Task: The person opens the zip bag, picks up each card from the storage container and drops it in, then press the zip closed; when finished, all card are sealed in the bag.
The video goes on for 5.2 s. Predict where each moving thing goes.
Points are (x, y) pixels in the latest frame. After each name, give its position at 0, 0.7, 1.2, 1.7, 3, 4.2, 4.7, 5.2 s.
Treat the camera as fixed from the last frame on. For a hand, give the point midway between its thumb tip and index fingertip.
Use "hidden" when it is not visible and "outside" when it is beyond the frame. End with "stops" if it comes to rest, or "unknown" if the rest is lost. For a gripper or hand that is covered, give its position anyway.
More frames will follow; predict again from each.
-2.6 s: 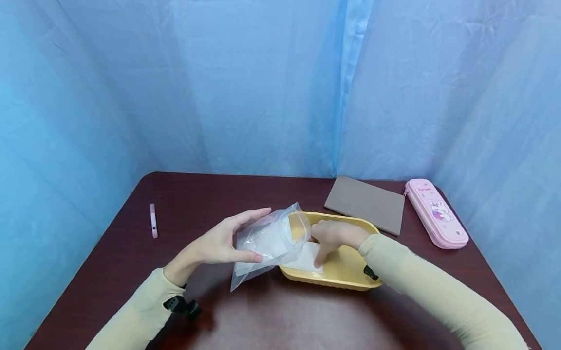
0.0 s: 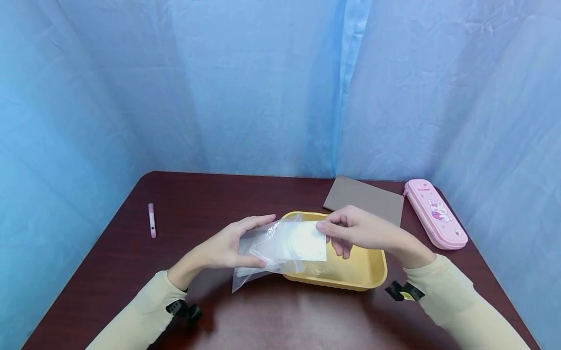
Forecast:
clear plastic zip bag: (268, 249) (273, 248) (275, 226) (282, 218) (304, 248) (297, 255) (304, 268) (298, 268)
white card: (305, 241) (278, 244) (275, 222) (279, 213) (298, 266) (291, 273) (300, 289) (293, 289)
left hand: (275, 239) (277, 238) (273, 216) (280, 209) (275, 221) (279, 225) (287, 228) (288, 226)
right hand: (329, 238) (316, 233) (319, 222) (311, 216) (341, 225) (327, 229) (320, 226) (317, 228)

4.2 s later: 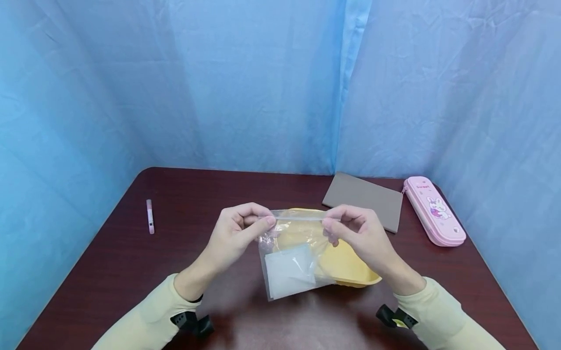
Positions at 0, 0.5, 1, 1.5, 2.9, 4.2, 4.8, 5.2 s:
clear plastic zip bag: (296, 252) (303, 265) (297, 265) (298, 268) (294, 270) (286, 264) (264, 245) (255, 221)
white card: (290, 270) (299, 285) (292, 286) (293, 288) (288, 287) (280, 279) (256, 264) (241, 240)
left hand: (279, 222) (287, 225) (287, 223) (292, 228) (299, 234) (269, 240) (247, 215) (249, 239)
right hand: (327, 226) (320, 223) (316, 225) (313, 228) (305, 233) (319, 245) (296, 236) (286, 208)

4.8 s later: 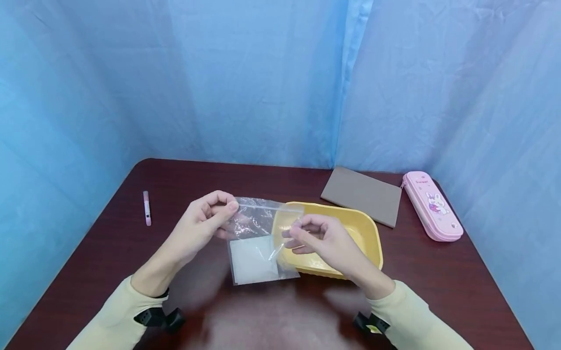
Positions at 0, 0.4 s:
clear plastic zip bag: (262, 240) (254, 216)
white card: (254, 259) (239, 235)
left hand: (245, 209) (247, 233)
right hand: (295, 231) (285, 203)

